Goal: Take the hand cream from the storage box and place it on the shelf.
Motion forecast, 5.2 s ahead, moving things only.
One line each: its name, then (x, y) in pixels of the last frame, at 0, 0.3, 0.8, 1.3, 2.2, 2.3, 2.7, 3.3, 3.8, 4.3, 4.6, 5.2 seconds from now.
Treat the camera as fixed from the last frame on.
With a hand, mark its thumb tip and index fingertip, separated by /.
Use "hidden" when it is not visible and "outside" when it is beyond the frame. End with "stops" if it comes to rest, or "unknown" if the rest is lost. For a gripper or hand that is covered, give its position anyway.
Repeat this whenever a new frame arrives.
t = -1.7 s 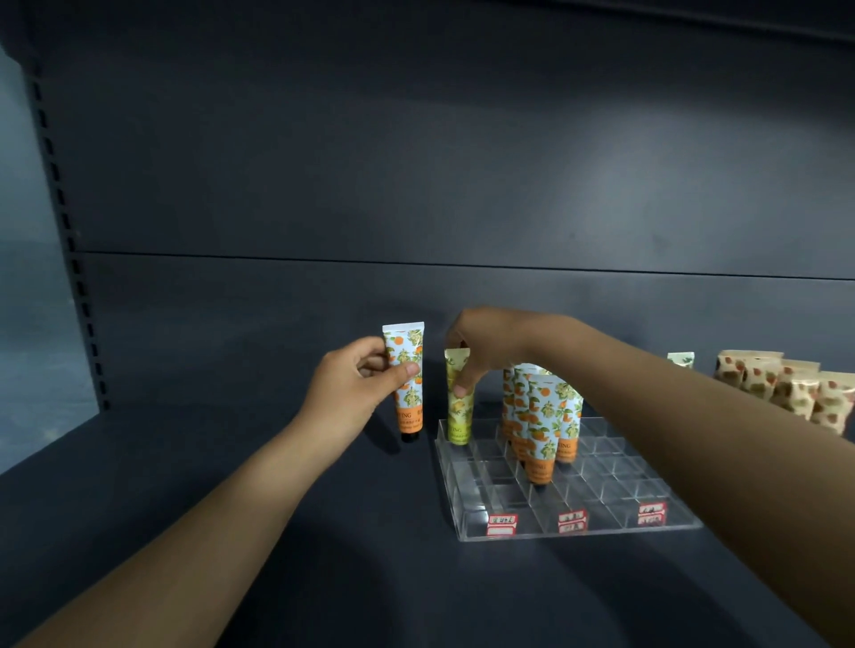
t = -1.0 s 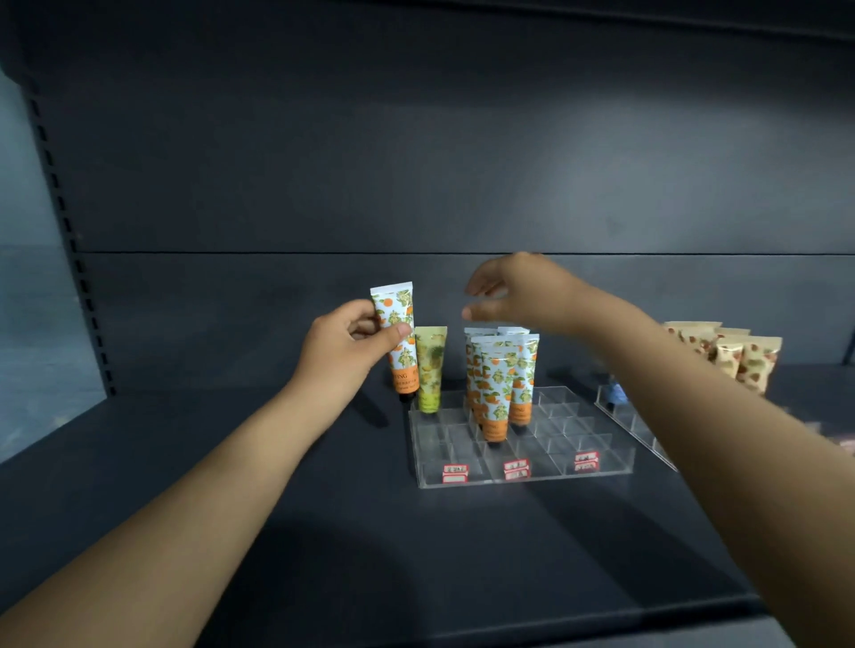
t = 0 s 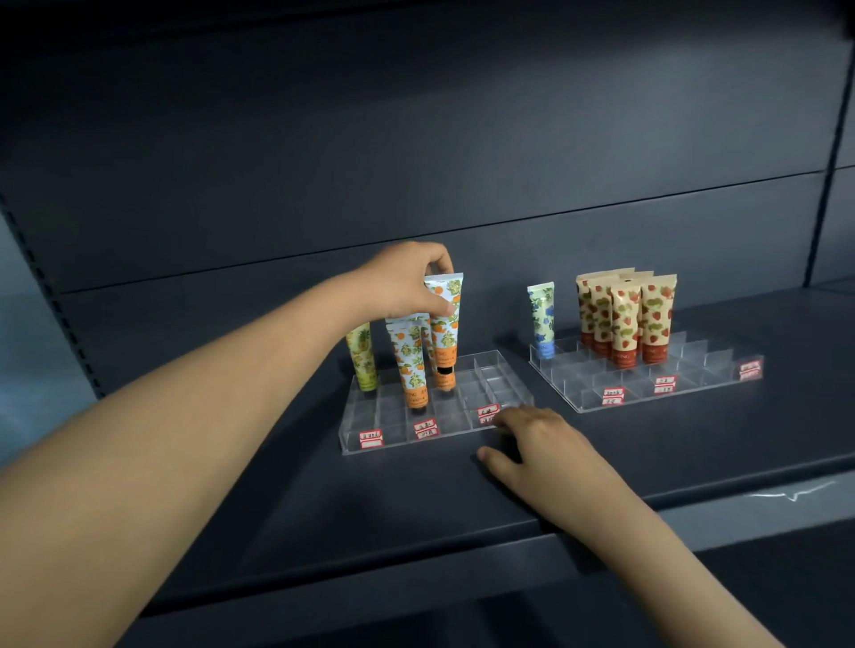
orange-print light blue hand cream tube: (445, 322) (445, 339) (442, 351) stops
left hand: (454, 312)/(449, 289) (451, 327)/(449, 305) (451, 334)/(446, 313) (452, 334)/(450, 321) (430, 385)/(431, 381) (441, 461)/(439, 445) outside unknown
right hand: (471, 432)/(482, 406) (471, 430)/(480, 400) (465, 438)/(480, 414) (466, 440)/(480, 418) (529, 448)/(546, 427) (588, 449)/(594, 424) outside/(793, 558) unknown

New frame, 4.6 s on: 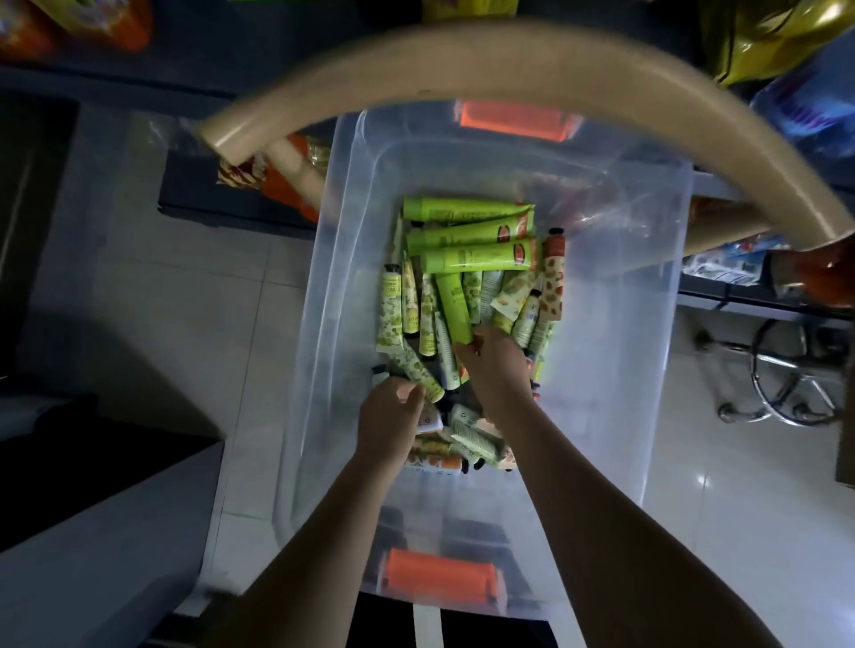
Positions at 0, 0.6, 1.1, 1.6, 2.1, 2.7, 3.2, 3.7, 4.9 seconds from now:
large lime green hand cream tube: (478, 258) (478, 258) (491, 256) (492, 264) (438, 231) hidden hidden hidden hidden
large lime green hand cream tube: (454, 307) (461, 315) (499, 340) (495, 337) (630, 335) hidden hidden hidden hidden
left hand: (416, 383)/(419, 392) (425, 310)/(421, 311) (476, 257)/(465, 241) (481, 277)/(463, 259) (444, 259)/(438, 237) unknown
right hand: (455, 344)/(473, 331) (462, 353)/(480, 340) (503, 338)/(522, 340) (511, 327)/(519, 334) (665, 257)/(662, 289) unknown

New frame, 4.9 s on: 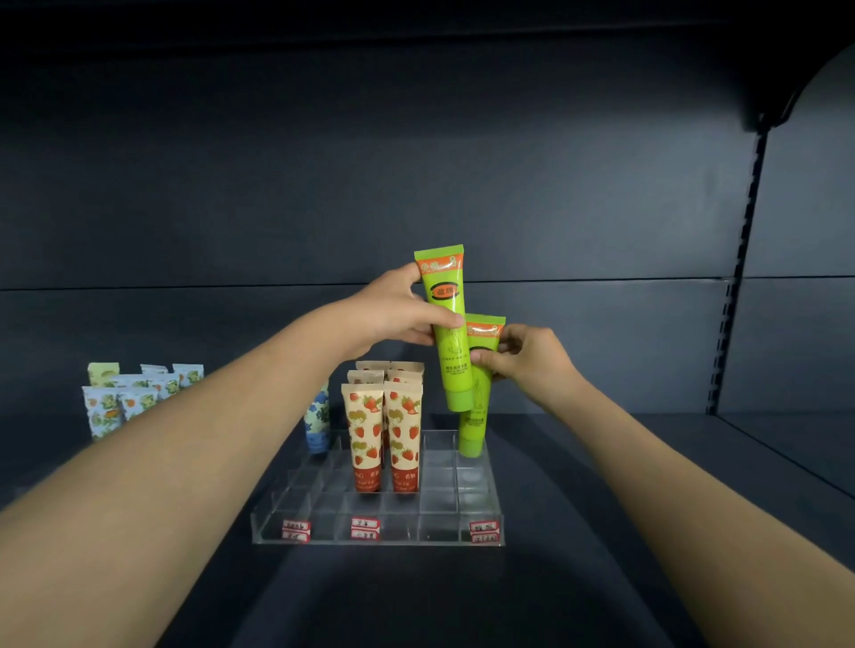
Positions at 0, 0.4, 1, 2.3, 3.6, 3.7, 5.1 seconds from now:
large lime green hand cream tube: (449, 327) (443, 333) (459, 335) (474, 396) (465, 405) stops
large lime green hand cream tube: (478, 386) (471, 395) (454, 336) (454, 336) (454, 336) (454, 336) hidden
left hand: (465, 324)/(455, 289) (456, 323)/(451, 295) (470, 320)/(463, 273) (482, 371)/(470, 341) (398, 338)/(382, 319) (354, 364)/(341, 341) unknown
right hand: (469, 359)/(474, 350) (459, 379)/(471, 370) (495, 359)/(512, 352) (505, 552)/(526, 498) (488, 483)/(527, 460) (460, 457)/(505, 433) unknown

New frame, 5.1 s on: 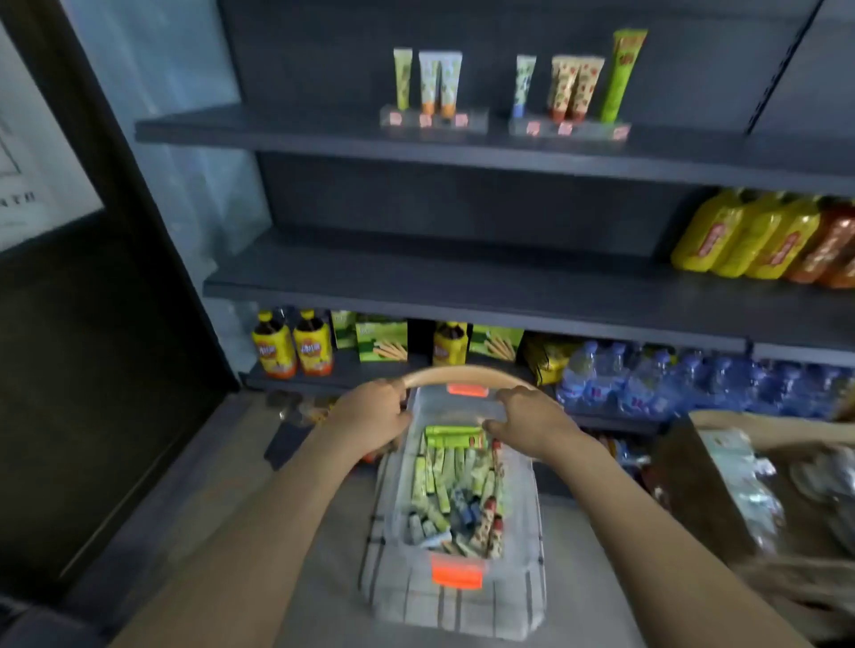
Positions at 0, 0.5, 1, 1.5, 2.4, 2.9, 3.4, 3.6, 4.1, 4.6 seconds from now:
strawberry-print cream hand cream tube: (485, 524) (485, 524) (485, 524) (477, 518) (454, 499) (449, 413) (447, 237) (472, 151) (564, 48) (574, 67)
strawberry-print cream hand cream tube: (496, 537) (496, 537) (496, 537) (482, 555) (471, 526) (487, 452) (522, 272) (559, 183) (629, 54) (624, 63)
left hand: (412, 407)/(400, 401) (430, 500)/(419, 505) (460, 514)/(456, 520) (481, 517)/(474, 523) (453, 503)/(451, 495) (447, 404)/(447, 413) (450, 223)/(452, 224) (474, 132)/(479, 135) (572, 21)/(565, 20) (581, 48)/(574, 49)
right hand: (481, 419)/(496, 403) (464, 522)/(478, 520) (490, 533)/(488, 535) (489, 532)/(484, 528) (471, 509)/(470, 514) (486, 439)/(485, 441) (516, 275)/(528, 271) (553, 181)/(572, 173) (623, 43)/(638, 34) (621, 53)/(632, 43)

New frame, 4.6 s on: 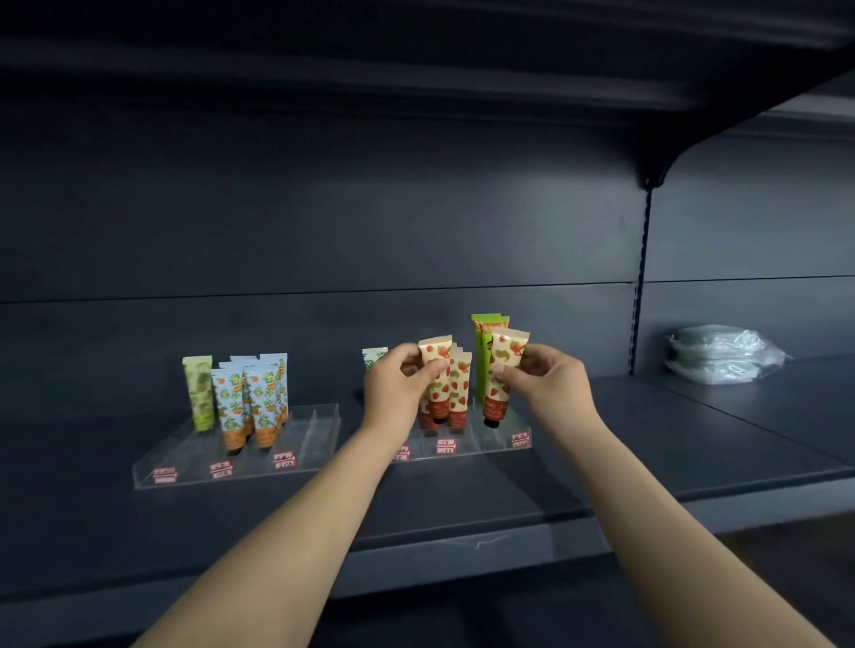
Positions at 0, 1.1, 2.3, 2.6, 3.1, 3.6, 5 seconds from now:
strawberry-print cream hand cream tube: (437, 378) (433, 402) stops
strawberry-print cream hand cream tube: (502, 375) (494, 367) (480, 388) stops
left hand: (440, 358)/(430, 356) (438, 393)/(428, 384) (439, 407)/(424, 393) (413, 405)/(403, 404) (343, 509)/(321, 493) outside outside
right hand: (493, 365)/(502, 349) (485, 359)/(500, 346) (479, 387)/(494, 376) (495, 390)/(511, 389) (492, 471)/(504, 438) outside outside

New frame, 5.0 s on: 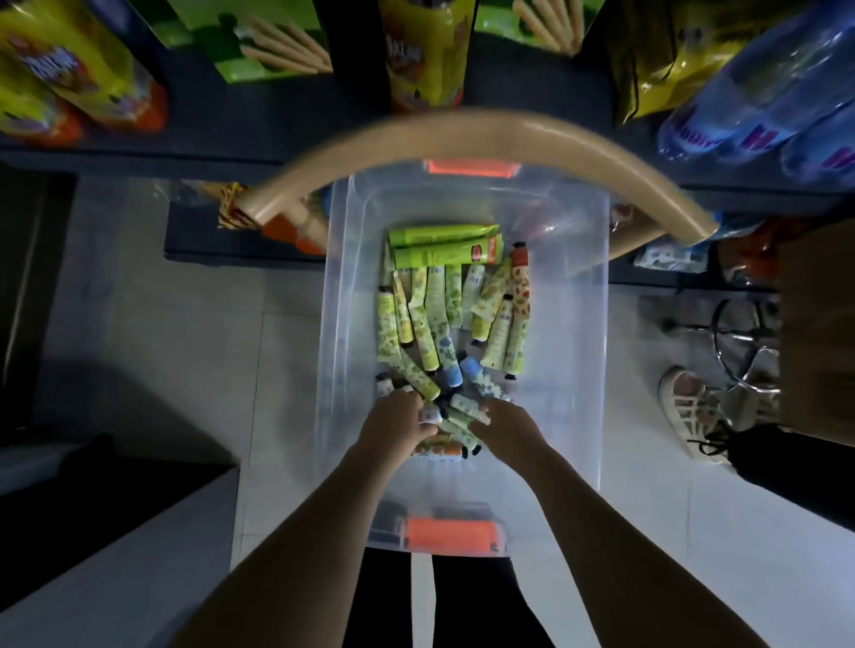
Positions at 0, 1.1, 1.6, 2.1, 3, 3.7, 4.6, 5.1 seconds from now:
orange-print light blue hand cream tube: (427, 415) (413, 406) (419, 361) (245, 20) hidden hidden hidden hidden
blueberry-print hand cream tube: (468, 408) (463, 405) (479, 390) (555, 72) hidden hidden hidden hidden
left hand: (434, 422)/(416, 407) (413, 369)/(412, 385) (412, 322)/(418, 337) outside unknown
right hand: (477, 421)/(480, 407) (465, 411)/(469, 408) (469, 371)/(478, 375) (541, 30)/outside unknown

